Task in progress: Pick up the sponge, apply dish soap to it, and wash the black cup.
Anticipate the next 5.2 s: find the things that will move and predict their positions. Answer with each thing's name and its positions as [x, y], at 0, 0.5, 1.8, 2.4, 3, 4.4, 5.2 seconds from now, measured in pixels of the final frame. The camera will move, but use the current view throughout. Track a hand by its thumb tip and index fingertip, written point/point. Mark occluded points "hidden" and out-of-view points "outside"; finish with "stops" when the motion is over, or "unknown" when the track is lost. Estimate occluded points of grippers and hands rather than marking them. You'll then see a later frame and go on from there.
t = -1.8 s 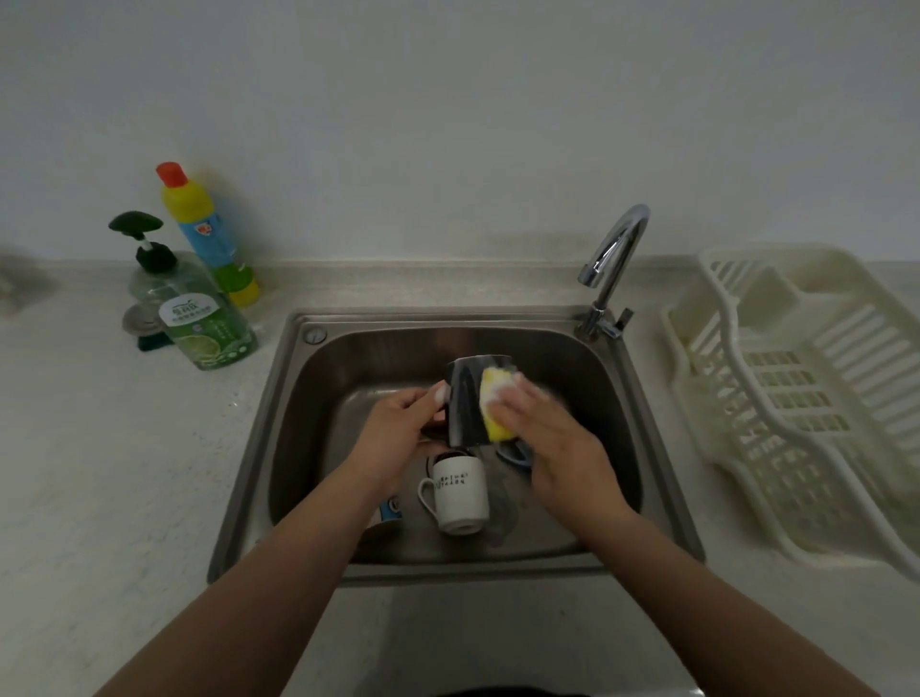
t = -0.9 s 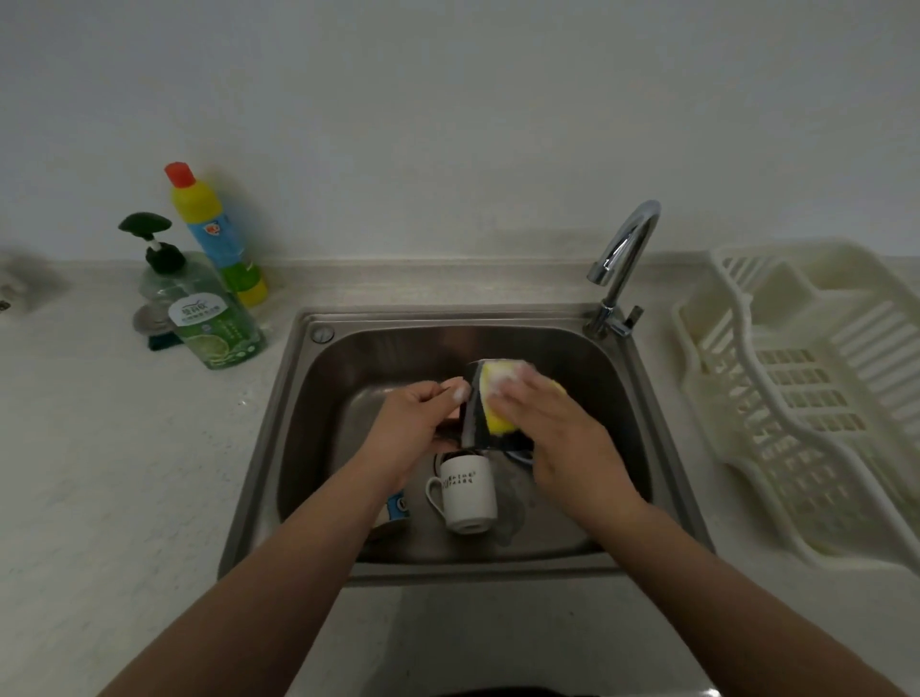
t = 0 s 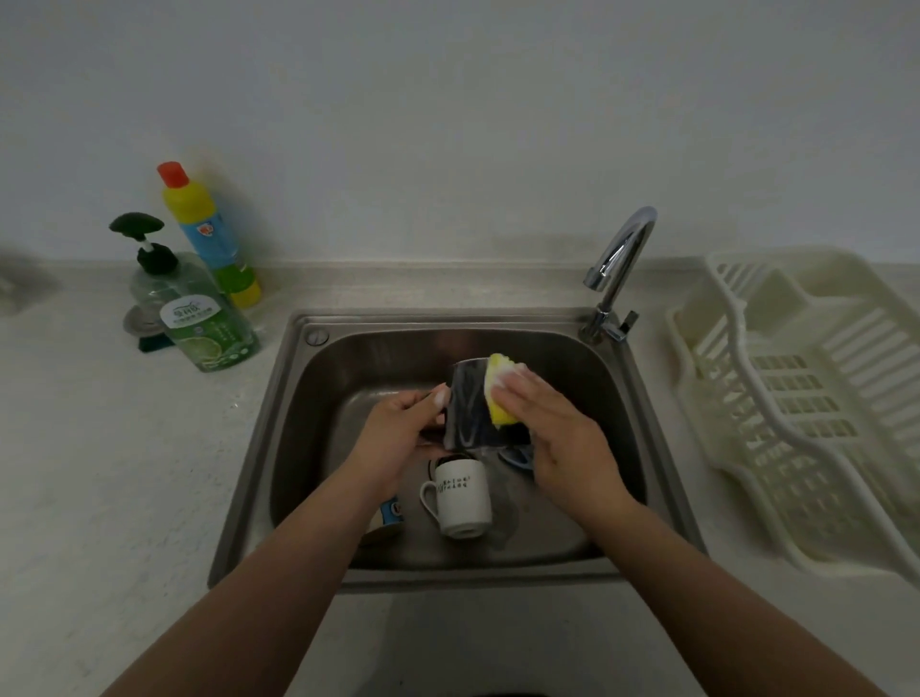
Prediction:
black cup: [482, 404] [475, 393] [482, 402] [495, 396] [489, 410] [481, 393] [486, 380]
yellow sponge: [502, 391] [525, 421] [504, 383] [530, 370] [501, 372] [497, 428] [522, 378]
left hand: [445, 394]/[455, 402] [435, 383]/[450, 395] [457, 384]/[446, 407] [453, 384]/[460, 396] [457, 391]/[457, 407] [449, 386]/[452, 402] [446, 375]/[456, 382]
right hand: [528, 440]/[501, 384] [547, 456]/[523, 409] [530, 434]/[503, 379] [548, 416]/[534, 360] [530, 424]/[502, 369] [508, 485]/[472, 433] [542, 420]/[521, 369]

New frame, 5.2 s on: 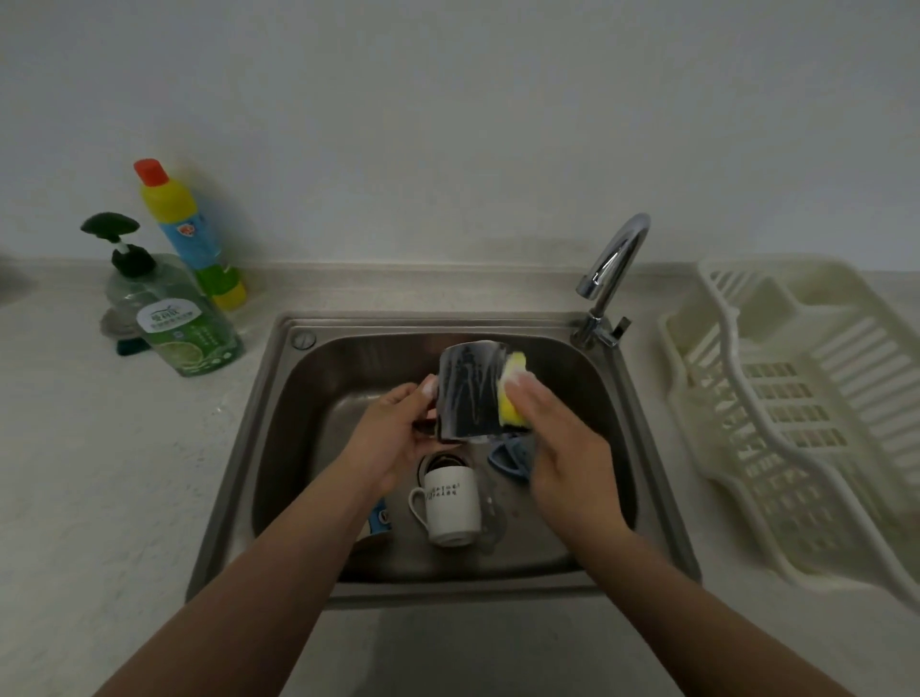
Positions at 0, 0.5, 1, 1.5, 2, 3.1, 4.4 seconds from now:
black cup: [476, 389] [468, 430] [471, 405] [472, 392] [481, 411] [475, 402] [493, 409]
yellow sponge: [513, 389] [482, 393] [507, 421] [497, 421] [505, 379] [490, 433] [526, 385]
left hand: [435, 384]/[446, 391] [441, 397]/[448, 407] [434, 390]/[441, 402] [442, 388]/[444, 397] [441, 400]/[452, 407] [447, 399]/[450, 410] [450, 405]/[455, 422]
right hand: [533, 434]/[512, 381] [505, 461]/[472, 398] [528, 460]/[504, 409] [508, 469]/[476, 421] [528, 431]/[504, 374] [503, 481]/[465, 434] [547, 431]/[525, 378]

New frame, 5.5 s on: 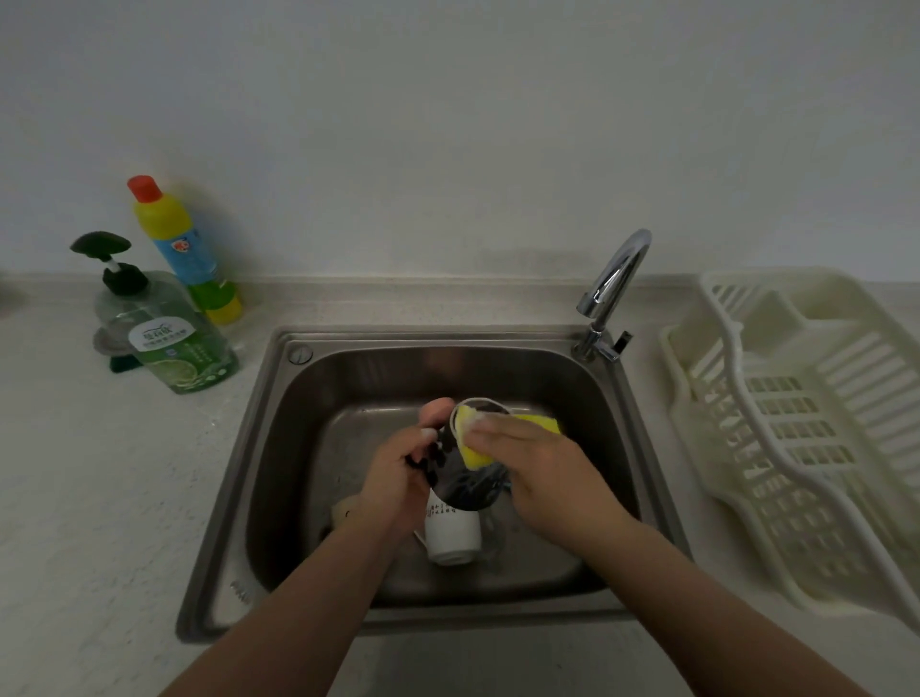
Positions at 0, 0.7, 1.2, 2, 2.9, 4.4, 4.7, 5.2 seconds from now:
black cup: [466, 460] [455, 458] [453, 447] [453, 457] [461, 451] [447, 442] [445, 440] [437, 429]
yellow sponge: [492, 435] [487, 452] [470, 437] [478, 419] [486, 413] [485, 416] [483, 423] [445, 411]
left hand: [437, 440]/[461, 436] [422, 442]/[434, 457] [422, 432]/[420, 434] [414, 438]/[450, 420] [427, 425]/[451, 410] [410, 417]/[438, 402] [411, 414]/[431, 402] [408, 407]/[430, 394]
right hand: [509, 467]/[468, 434] [521, 493]/[485, 451] [497, 478]/[456, 448] [509, 447]/[474, 412] [512, 441]/[480, 407] [513, 437]/[479, 411] [508, 438]/[477, 413] [480, 436]/[440, 403]

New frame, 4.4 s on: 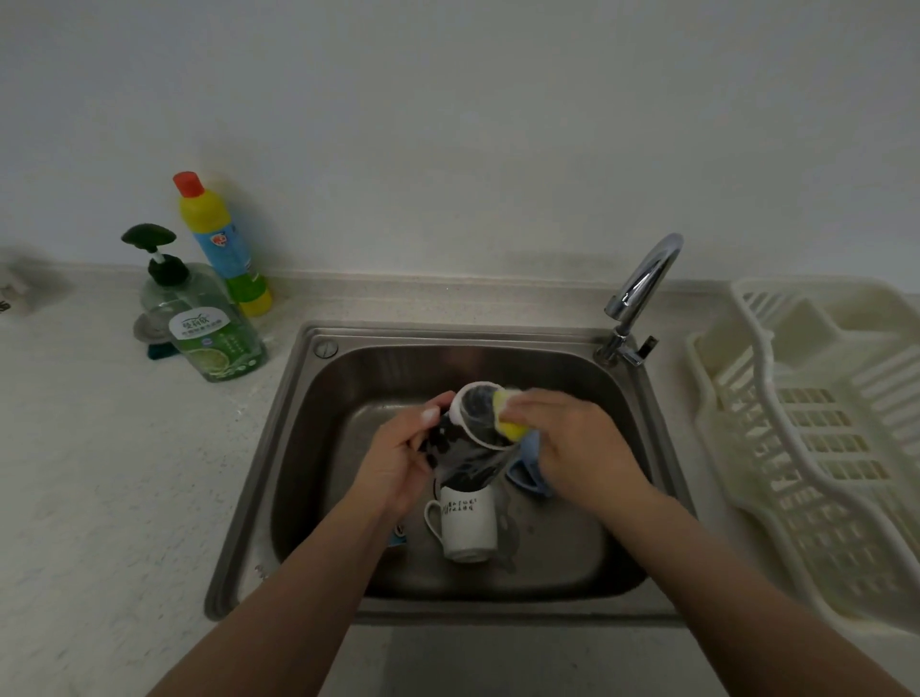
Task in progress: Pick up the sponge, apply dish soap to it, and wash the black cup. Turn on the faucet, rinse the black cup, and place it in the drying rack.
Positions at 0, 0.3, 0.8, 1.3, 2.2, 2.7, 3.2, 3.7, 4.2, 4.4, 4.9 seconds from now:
black cup: [471, 438] [469, 436] [461, 425] [471, 414] [439, 398] [431, 399] [539, 393] [570, 386] [548, 400] [540, 404] [545, 391]
yellow sponge: [510, 414] [509, 420] [472, 408] [499, 379] [473, 314] [469, 307] stops
left hand: [435, 412]/[464, 399] [436, 409]/[456, 398] [434, 403]/[455, 390] [440, 392]/[457, 385] [412, 383]/[429, 375] [400, 386]/[420, 375] [507, 373]/[518, 378] [531, 369]/[558, 368] [541, 364]/[536, 366] [519, 372]/[517, 377] [541, 357]/[533, 360]
right hand: [537, 436]/[504, 409] [532, 437]/[502, 411] [504, 433]/[466, 399] [520, 397]/[495, 376] [503, 338]/[477, 310] [474, 333]/[455, 308] [631, 359]/[632, 331] [632, 376]/[630, 343] [565, 375]/[549, 353] [571, 386]/[556, 375] [565, 376]/[552, 361]

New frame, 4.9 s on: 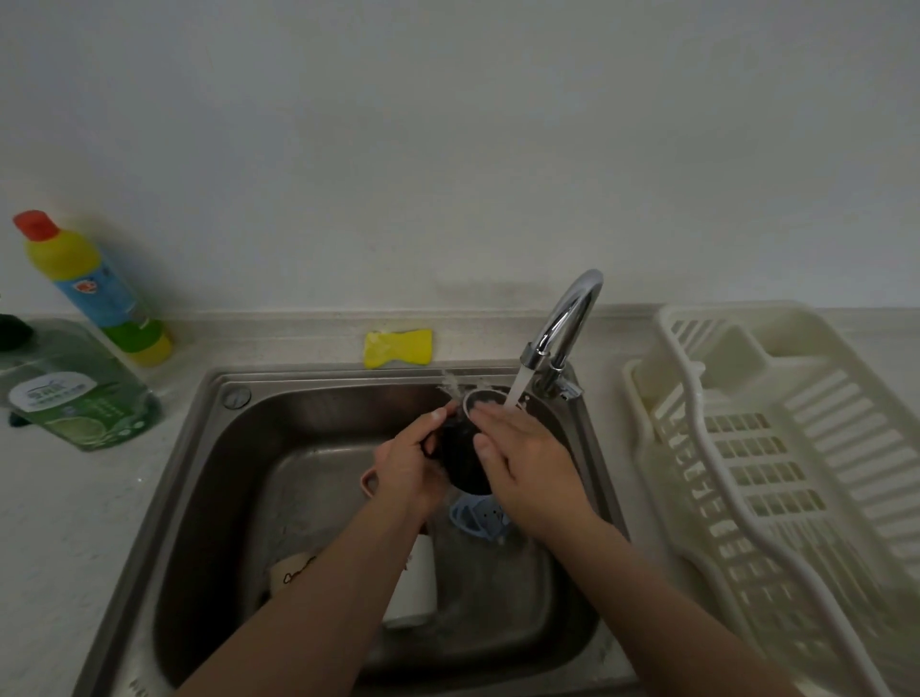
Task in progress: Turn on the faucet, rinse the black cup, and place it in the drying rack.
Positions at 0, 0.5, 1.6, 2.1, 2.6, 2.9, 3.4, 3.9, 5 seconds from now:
black cup: [467, 446] [480, 445] [459, 437] [477, 438] [479, 444] [478, 441] [474, 444] [473, 444] [486, 443]
left hand: [456, 412]/[458, 406] [461, 415]/[467, 418] [436, 412]/[451, 405] [461, 407]/[473, 409] [454, 416]/[457, 424] [451, 413]/[463, 410] [457, 414]/[470, 410] [451, 408]/[457, 406] [473, 413]/[489, 410]
right hand: [479, 436]/[470, 413] [510, 426]/[497, 407] [479, 440]/[462, 414] [498, 416]/[493, 396] [511, 452]/[497, 429] [498, 456]/[485, 428] [492, 425]/[486, 404] [508, 447]/[497, 428] [502, 425]/[498, 403]

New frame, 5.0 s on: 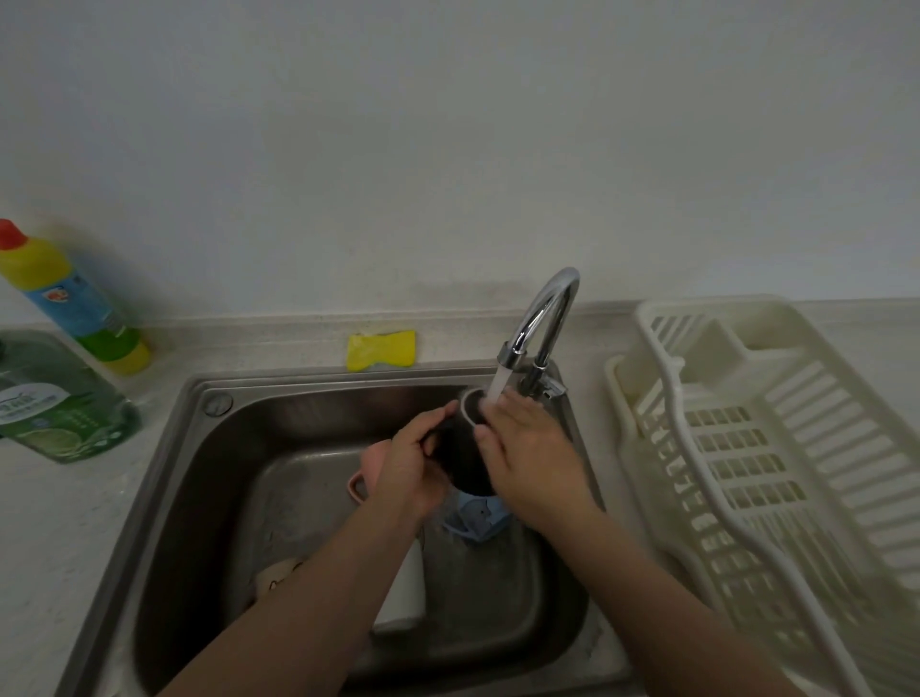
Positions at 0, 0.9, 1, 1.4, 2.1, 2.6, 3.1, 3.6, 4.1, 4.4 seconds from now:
black cup: [467, 444] [466, 447] [453, 441] [444, 440] [459, 445] [464, 445] [472, 452] [468, 444] [462, 434] [470, 426]
left hand: [453, 414]/[470, 410] [447, 415]/[464, 413] [445, 410]/[460, 405] [424, 408]/[438, 406] [441, 411]/[452, 410] [438, 411]/[437, 431] [441, 415]/[464, 428] [433, 412]/[454, 430] [435, 410]/[442, 428] [446, 399]/[458, 418]
right hand: [481, 425]/[478, 403] [485, 431]/[484, 412] [461, 434]/[462, 410] [461, 460]/[453, 430] [488, 431]/[481, 420] [474, 446]/[473, 399] [469, 420]/[473, 398] [448, 455]/[459, 406] [449, 483]/[428, 447] [462, 465]/[442, 427]

